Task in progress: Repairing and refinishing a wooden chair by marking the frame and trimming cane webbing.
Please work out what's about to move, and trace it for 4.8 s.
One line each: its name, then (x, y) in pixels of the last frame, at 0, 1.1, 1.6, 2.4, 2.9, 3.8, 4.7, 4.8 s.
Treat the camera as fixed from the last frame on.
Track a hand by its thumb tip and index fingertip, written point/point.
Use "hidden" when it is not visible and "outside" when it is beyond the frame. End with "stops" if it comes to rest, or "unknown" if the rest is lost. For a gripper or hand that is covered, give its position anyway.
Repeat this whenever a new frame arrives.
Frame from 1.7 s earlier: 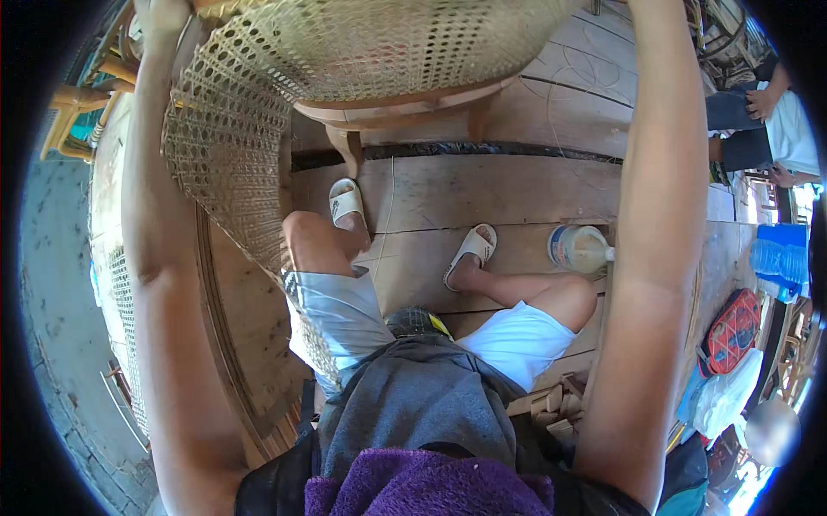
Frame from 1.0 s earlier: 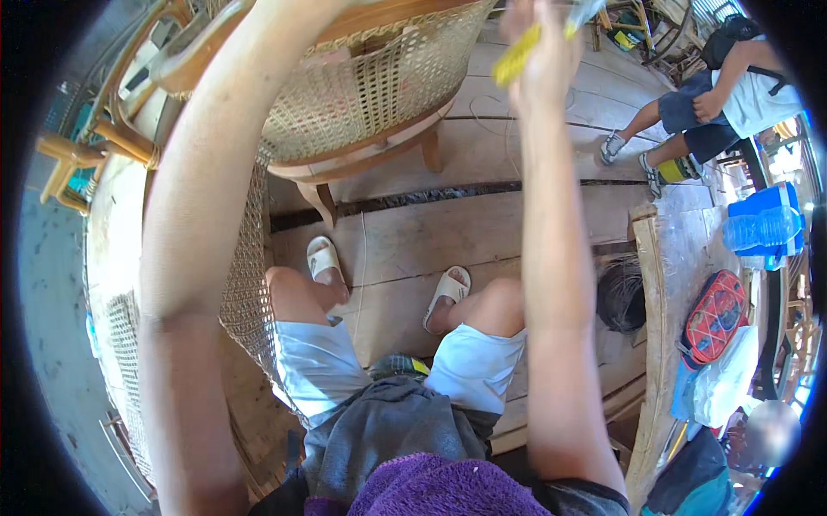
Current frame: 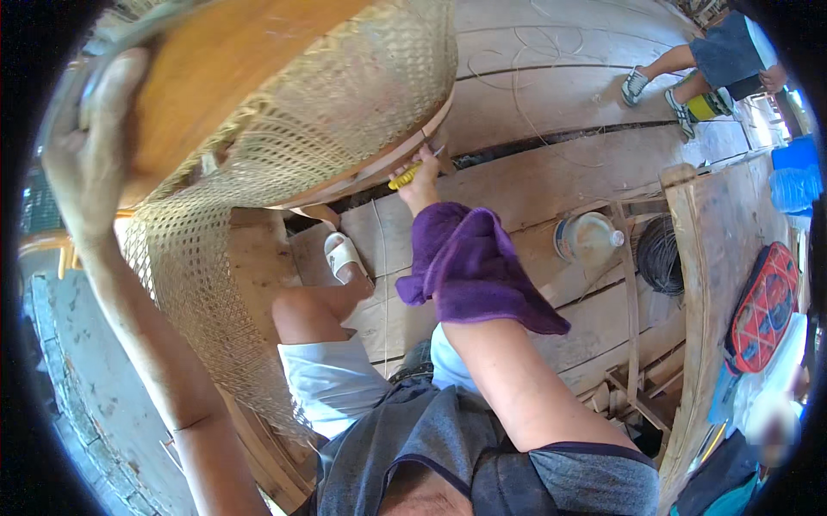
wooden chair: (291, 110) (295, 114) (316, 118) (264, 180) stops
yellow-handled snips: (411, 173) (410, 193) (454, 226) (637, 251) (741, 272) stops
purple towel: (476, 268) (476, 268) (428, 287) (329, 393) (262, 496) (512, 448) (746, 471) (746, 468)
left hand: (129, 66)/(129, 45) (94, 97)/(103, 71) (456, 397)/(440, 353) outside/(200, 496) unknown
right hand: (425, 147)/(414, 154) (429, 167)/(421, 175) (437, 192)/(440, 195) (714, 196)/(726, 184) outside outside/(530, 502) (747, 472)/(750, 469) unknown

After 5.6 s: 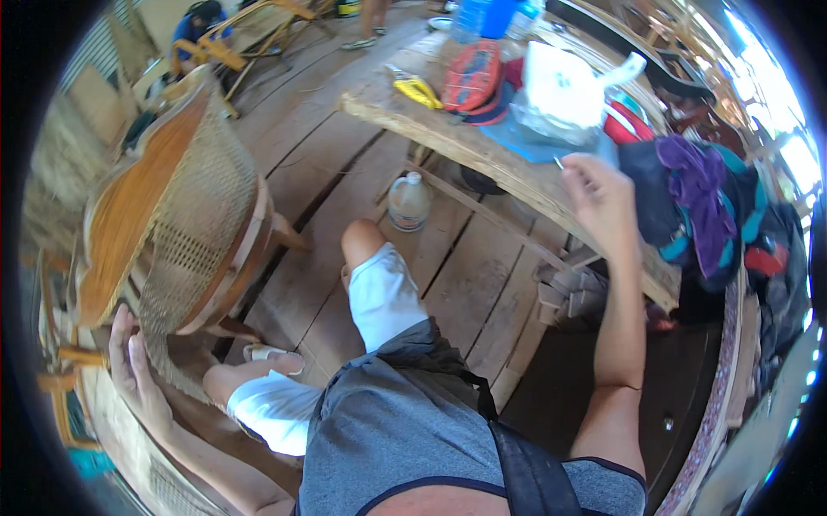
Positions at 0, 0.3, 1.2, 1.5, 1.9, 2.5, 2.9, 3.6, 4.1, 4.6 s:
wooden chair: (181, 219) (181, 219) (181, 219) (181, 219) (181, 219) (181, 219) (174, 232) (218, 206) (203, 209) (203, 209)
yellow-handled snips: (413, 86) (401, 76) (198, 312) (178, 282) (167, 251) (302, 287) (329, 293) (350, 283) (294, 297) (250, 306)
woven cane webbing sheet: (194, 245) (194, 245) (187, 245) (207, 212) (215, 197) (186, 265) (186, 265) (186, 265) (186, 265) (278, 247)
left hand: (129, 342)/(122, 316) (141, 379)/(122, 358) (207, 295)/(179, 275) (205, 287)/(191, 276) (200, 295)/(188, 281) (163, 336)/(123, 320) (102, 275)/(88, 261) (212, 117)/(165, 121) (211, 309)/(175, 290) (278, 322)/(271, 316)
right hand: (573, 165)/(572, 158) (392, 87)/(409, 82) (183, 317)/(175, 303) (165, 274)/(164, 279) (158, 220)/(157, 228) (282, 290)/(281, 282) (311, 294)/(312, 290) (334, 279)/(337, 273) (296, 314)/(295, 300) (255, 308)/(241, 302)

